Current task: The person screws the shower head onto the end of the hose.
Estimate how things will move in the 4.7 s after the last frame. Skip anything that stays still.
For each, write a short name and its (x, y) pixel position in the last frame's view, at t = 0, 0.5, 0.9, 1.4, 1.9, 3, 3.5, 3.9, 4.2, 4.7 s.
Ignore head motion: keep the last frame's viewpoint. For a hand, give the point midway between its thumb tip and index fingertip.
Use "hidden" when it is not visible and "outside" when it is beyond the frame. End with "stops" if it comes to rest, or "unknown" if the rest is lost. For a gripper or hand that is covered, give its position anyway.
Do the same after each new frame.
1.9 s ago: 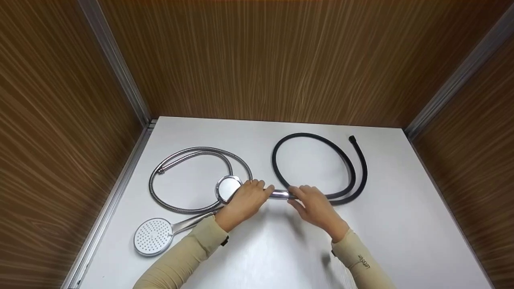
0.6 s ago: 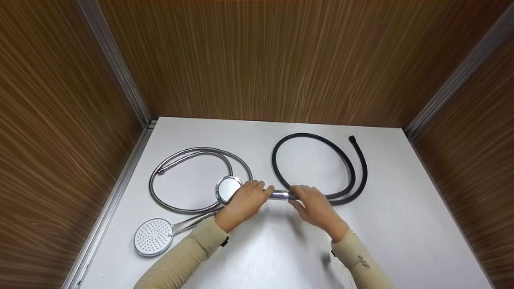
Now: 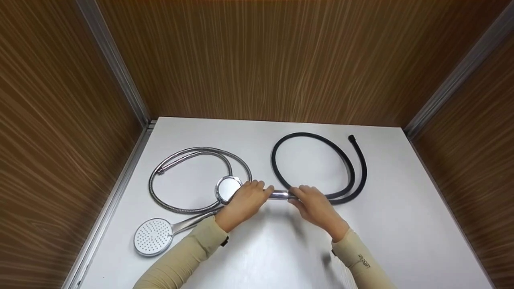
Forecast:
small chrome shower head: (231, 189) (232, 188) (231, 188) (231, 189) (232, 189) (232, 191) (237, 205) (240, 216) (240, 220) (241, 223)
left hand: (270, 190) (269, 190) (270, 190) (270, 191) (270, 191) (272, 194) (272, 204) (276, 214) (277, 216) (277, 218)
right hand: (293, 195) (293, 193) (292, 194) (292, 194) (293, 195) (293, 196) (297, 204) (301, 210) (301, 212) (301, 216)

